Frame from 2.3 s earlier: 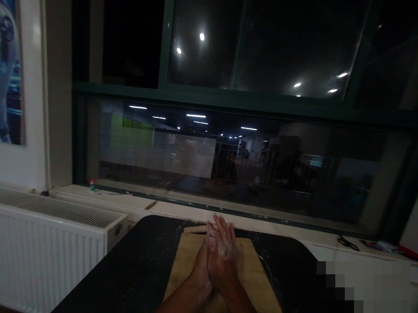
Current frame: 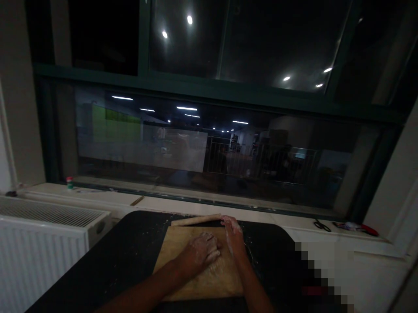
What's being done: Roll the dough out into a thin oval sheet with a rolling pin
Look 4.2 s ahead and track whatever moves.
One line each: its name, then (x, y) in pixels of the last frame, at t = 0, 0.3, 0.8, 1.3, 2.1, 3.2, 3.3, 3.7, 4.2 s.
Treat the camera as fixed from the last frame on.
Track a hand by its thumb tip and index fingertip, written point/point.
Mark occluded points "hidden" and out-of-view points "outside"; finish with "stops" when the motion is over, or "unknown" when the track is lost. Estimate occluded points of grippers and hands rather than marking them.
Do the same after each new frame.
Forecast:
pale dough: (212, 251) (202, 247) stops
wooden rolling pin: (201, 219) (210, 218) (215, 214) (209, 246) (209, 240) (208, 233) (209, 233) (209, 240) (208, 235)
left hand: (220, 252)/(222, 252) (205, 223)/(210, 223) (202, 219)/(203, 214) (193, 236)/(196, 232) (192, 241)/(196, 237) (191, 230)/(193, 229) (191, 229)/(193, 229) (191, 230)/(194, 228) (189, 235)/(193, 229)
right hand: (227, 217)/(221, 218) (230, 217)/(224, 218) (237, 209)/(235, 203) (223, 230)/(219, 230) (224, 224)/(220, 220) unknown

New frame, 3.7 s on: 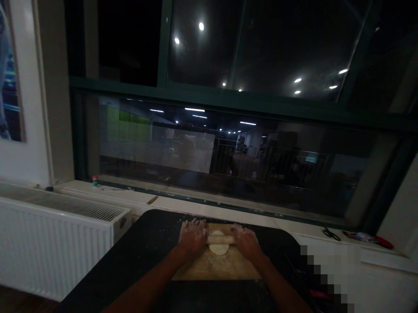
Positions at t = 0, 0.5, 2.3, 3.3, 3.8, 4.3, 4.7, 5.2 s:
wooden rolling pin: (219, 240) (219, 236) (219, 231) (223, 249) (224, 256) (219, 235) (223, 253) (219, 232)
left hand: (203, 230)/(205, 228) (201, 234)/(204, 229) (204, 224)/(205, 223) (205, 249)/(208, 245) (211, 257)/(213, 244) (206, 226)/(206, 226) (210, 258)/(213, 241) (207, 227)/(210, 223)
right hand: (236, 227)/(232, 227) (235, 229)/(233, 229) (233, 225)/(229, 224) (238, 241)/(235, 238) (240, 249)/(235, 244) (231, 223)/(230, 225) (241, 257)/(235, 244) (231, 221)/(229, 222)

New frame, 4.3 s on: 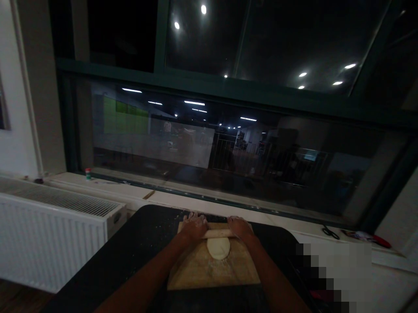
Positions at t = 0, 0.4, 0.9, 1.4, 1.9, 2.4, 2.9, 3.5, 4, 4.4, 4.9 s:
wooden rolling pin: (218, 233) (222, 252) (218, 229) (218, 228) (221, 255) (222, 265) (223, 274) (224, 273) (227, 282) (229, 275) (229, 265)
left hand: (205, 224)/(205, 223) (208, 258)/(212, 240) (206, 225)/(208, 221) (206, 222)/(207, 221) (208, 245)/(207, 249) (203, 251)/(209, 245) (202, 267)/(208, 258) (201, 267)/(209, 254) (204, 273)/(210, 254) (208, 277)/(214, 257) (212, 270)/(215, 254)
right hand: (231, 221)/(229, 222) (240, 256)/(235, 243) (230, 219)/(229, 220) (231, 222)/(227, 219) (236, 246)/(234, 249) (245, 259)/(242, 262) (242, 259)/(241, 264) (244, 253)/(244, 261) (248, 259)/(241, 255) (248, 255)/(240, 246) (245, 247)/(235, 239)

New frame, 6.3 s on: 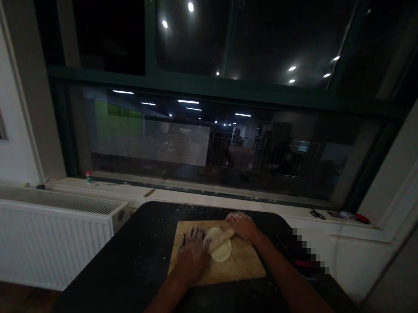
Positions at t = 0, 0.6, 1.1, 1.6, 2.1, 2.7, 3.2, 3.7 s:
wooden rolling pin: (221, 240) (231, 249) (223, 237) (229, 244) (222, 232) (227, 240) (221, 232) (221, 238)
left hand: (204, 247)/(209, 238) (215, 258)/(220, 241) (210, 245)/(213, 233) (216, 256)/(221, 240) (213, 242)/(214, 229) (216, 249)/(217, 234) (211, 239)/(210, 227) (210, 246)/(214, 234)
right hand: (230, 218)/(227, 223) (246, 235)/(239, 231) (232, 218)/(225, 216) (240, 223)/(237, 227) (228, 217)/(222, 217) (236, 217)/(233, 222) (229, 217)/(223, 217) unknown

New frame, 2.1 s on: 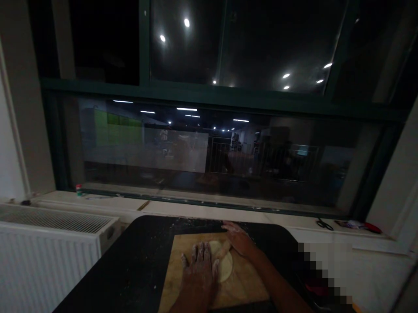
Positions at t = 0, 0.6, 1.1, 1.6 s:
wooden rolling pin: (222, 250) (228, 261) (221, 251) (220, 259)
left hand: (212, 263)/(213, 248) (214, 274)/(216, 255) (210, 260)/(209, 245) (208, 270)/(213, 254)
right hand: (228, 232)/(222, 232) (237, 233)/(233, 238) (229, 232)/(223, 232) unknown

